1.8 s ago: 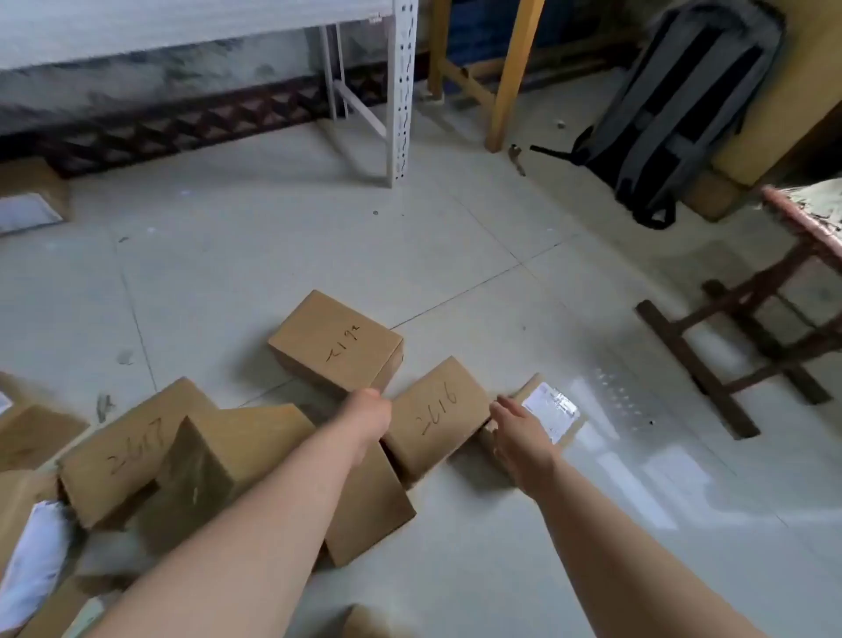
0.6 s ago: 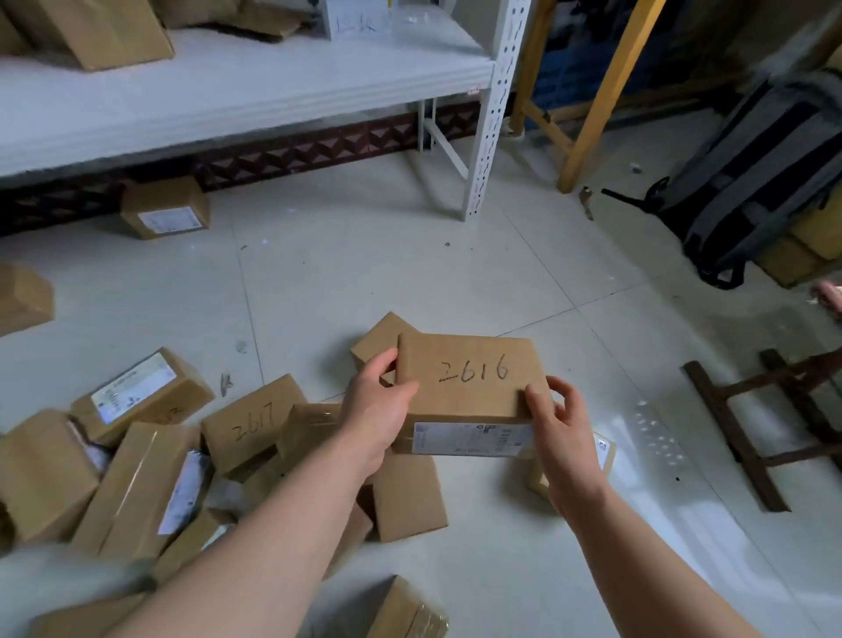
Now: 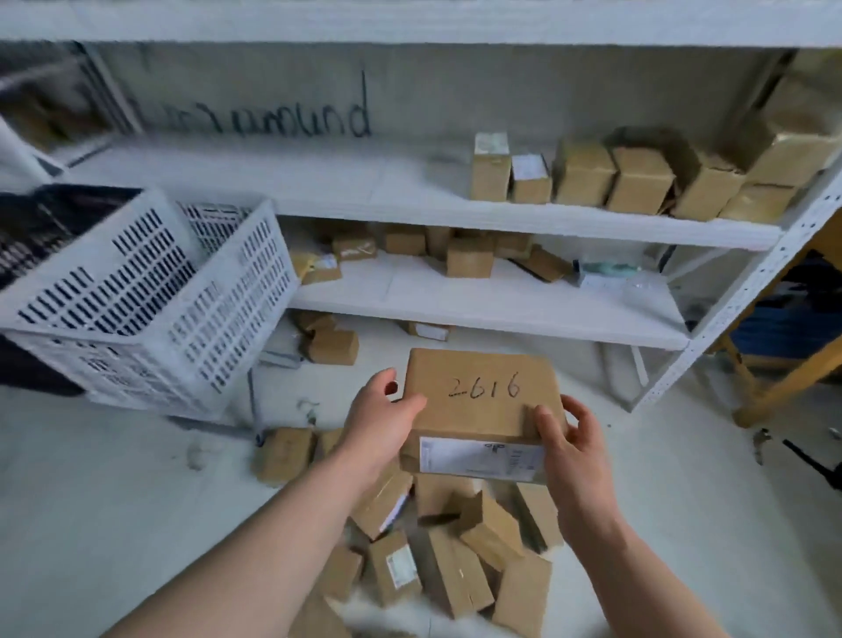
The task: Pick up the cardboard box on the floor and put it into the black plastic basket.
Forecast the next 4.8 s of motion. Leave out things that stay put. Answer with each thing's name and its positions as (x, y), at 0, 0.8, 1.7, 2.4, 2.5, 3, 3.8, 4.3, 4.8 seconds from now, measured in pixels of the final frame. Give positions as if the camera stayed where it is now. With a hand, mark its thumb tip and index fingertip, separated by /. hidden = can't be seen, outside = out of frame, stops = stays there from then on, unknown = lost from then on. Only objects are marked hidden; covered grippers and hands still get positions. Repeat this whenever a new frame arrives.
cardboard box marked 2616: (479, 409) outside outside (77, 242) (82, 247) (27, 212) outside hidden hidden
left hand: (419, 392)/(400, 363) outside outside (53, 257)/(70, 255) (59, 261)/(74, 258) (45, 229)/(51, 231) (33, 186)/(47, 184) (146, 356)/(177, 356) (366, 354)/(387, 357)
right hand: (546, 405)/(550, 392) outside/(17, 198) (12, 197)/(43, 200) (112, 258)/(123, 261) (118, 259)/(130, 264) (65, 221)/(73, 217) (56, 221)/(82, 211) (120, 480)/(176, 460) (411, 520)/(447, 504)

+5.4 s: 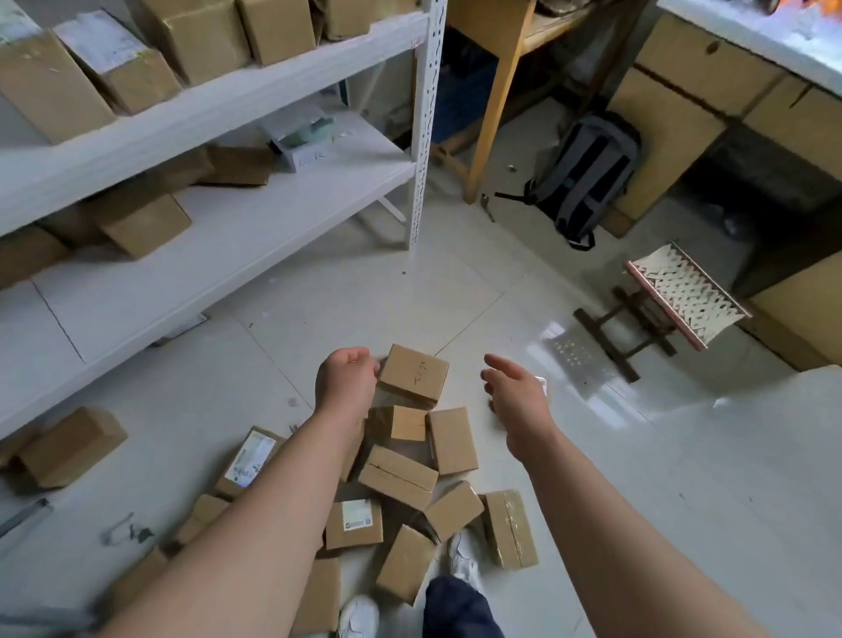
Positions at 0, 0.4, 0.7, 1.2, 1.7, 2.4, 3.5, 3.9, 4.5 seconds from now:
cardboard box marked 2612: (413, 375) (413, 375) (413, 375) (415, 371) (389, 353) (260, 323) hidden hidden hidden
left hand: (363, 356)/(368, 348) (385, 350)/(386, 347) (390, 360)/(385, 357) (388, 363)/(387, 365) (358, 356)/(352, 352) (180, 373)/(166, 361) unknown
right hand: (491, 374)/(486, 353) (472, 352)/(469, 345) (453, 372)/(446, 375) (433, 376)/(434, 378) (416, 353)/(416, 347) (314, 311)/(319, 268) unknown

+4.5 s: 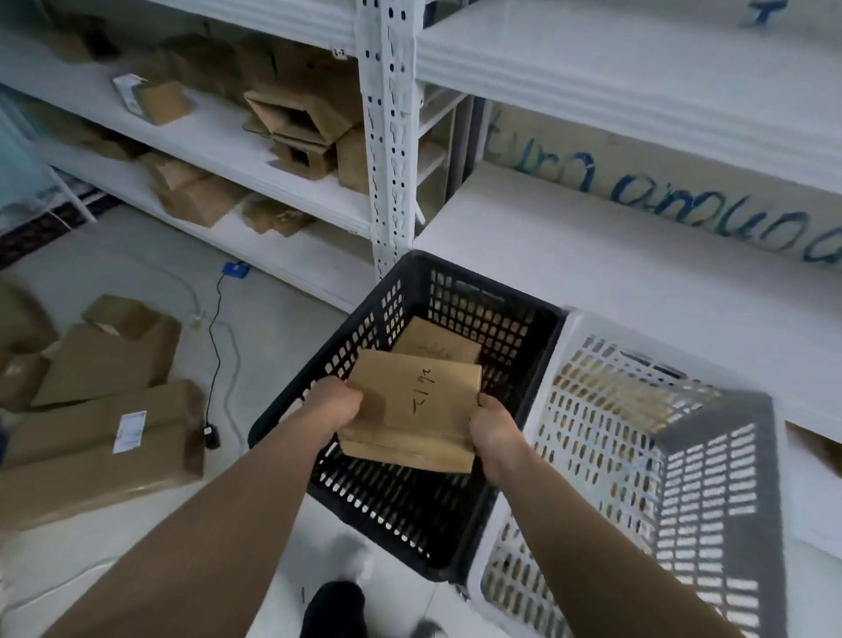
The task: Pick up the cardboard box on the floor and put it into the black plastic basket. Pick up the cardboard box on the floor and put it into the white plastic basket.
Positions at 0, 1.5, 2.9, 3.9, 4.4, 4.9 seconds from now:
left hand: (352, 391)/(353, 403) (413, 354)/(417, 353) outside outside outside outside
right hand: (466, 410)/(459, 397) (464, 394)/(472, 386) outside outside outside outside

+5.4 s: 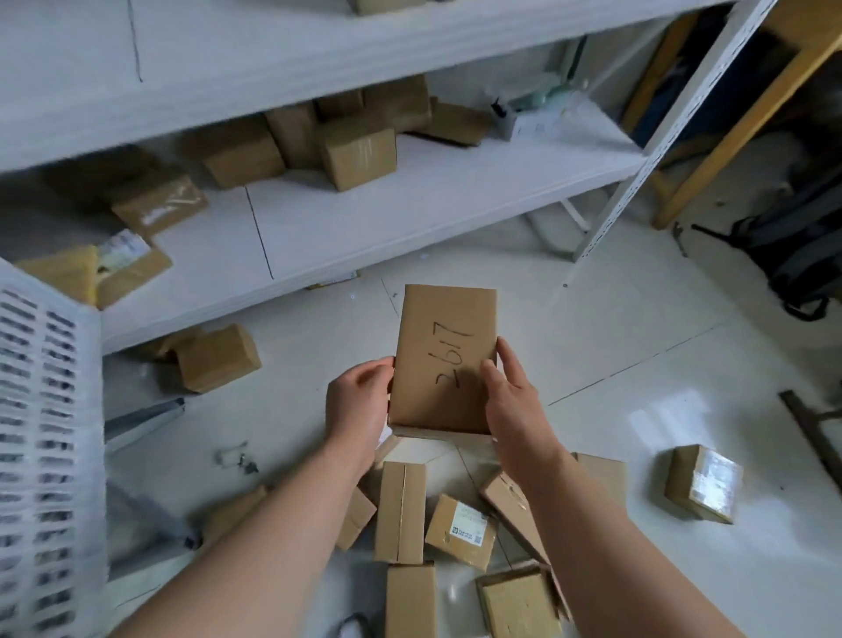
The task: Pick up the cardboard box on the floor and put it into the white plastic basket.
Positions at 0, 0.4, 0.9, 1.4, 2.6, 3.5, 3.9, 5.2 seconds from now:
cardboard box marked 2617: (445, 360) (228, 297) hidden hidden outside outside outside outside
left hand: (387, 362)/(400, 357) outside/(46, 321) unknown
right hand: (487, 356)/(495, 332) (346, 239)/(329, 173) unknown

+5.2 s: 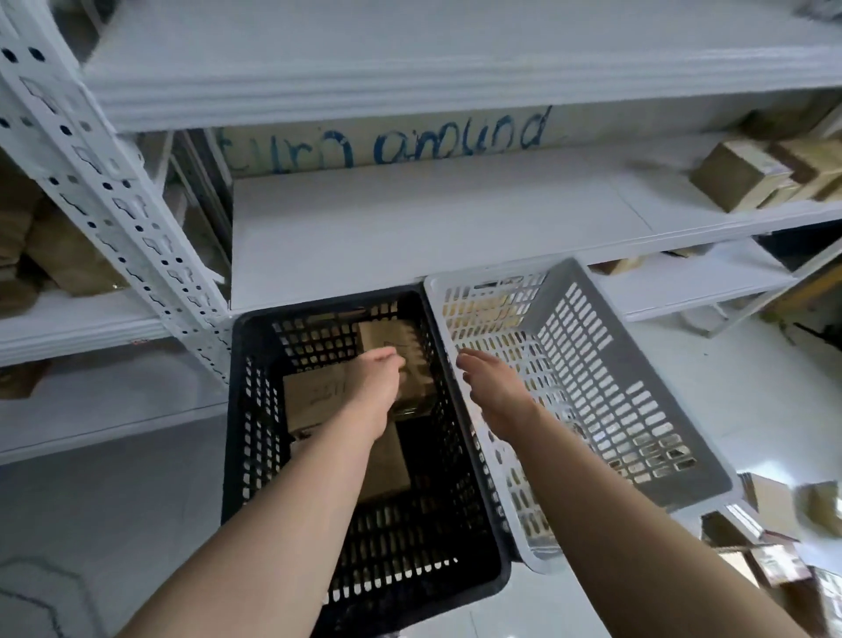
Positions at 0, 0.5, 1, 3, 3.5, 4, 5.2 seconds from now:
plain cardboard box with white side label: hidden hidden hidden (516, 370) (484, 371) (484, 380) (553, 408)
left hand: (399, 360)/(401, 349) (686, 422)/(703, 413) outside (518, 385)/(511, 386) (472, 382)/(458, 383) (470, 388)/(462, 394) (528, 403)/(529, 407)
right hand: (461, 365)/(449, 368) (797, 466)/(773, 460) outside (556, 373)/(557, 374) (508, 371)/(499, 366) (509, 374)/(502, 373) (581, 383)/(577, 393)

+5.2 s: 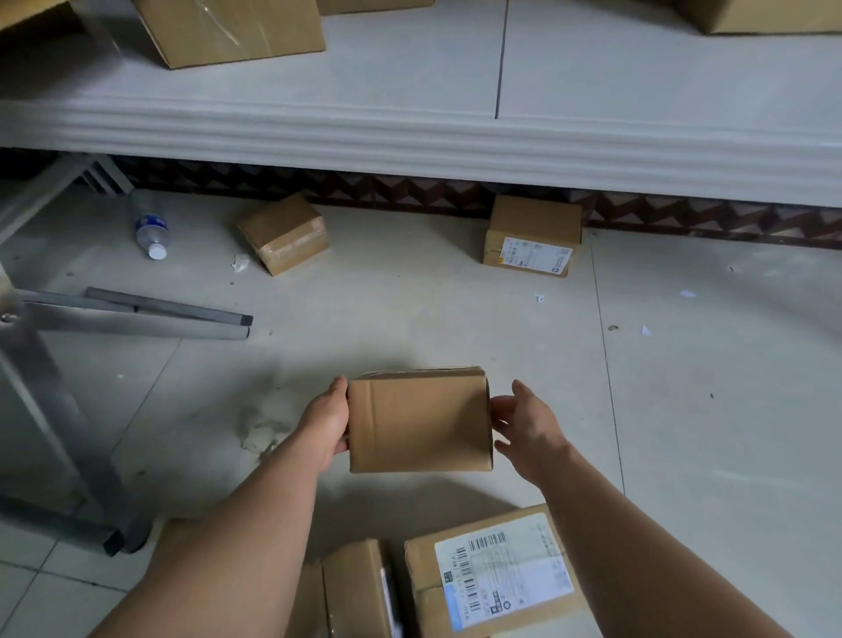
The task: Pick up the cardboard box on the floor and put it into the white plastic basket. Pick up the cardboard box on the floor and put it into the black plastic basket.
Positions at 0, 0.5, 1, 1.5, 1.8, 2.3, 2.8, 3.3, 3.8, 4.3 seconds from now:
plain cardboard box with white side label: (420, 421) (468, 395) hidden hidden hidden outside outside outside outside hidden
left hand: (342, 376)/(359, 392) (382, 355)/(403, 350) unknown
right hand: (517, 387)/(489, 405) (580, 392)/(554, 376) unknown

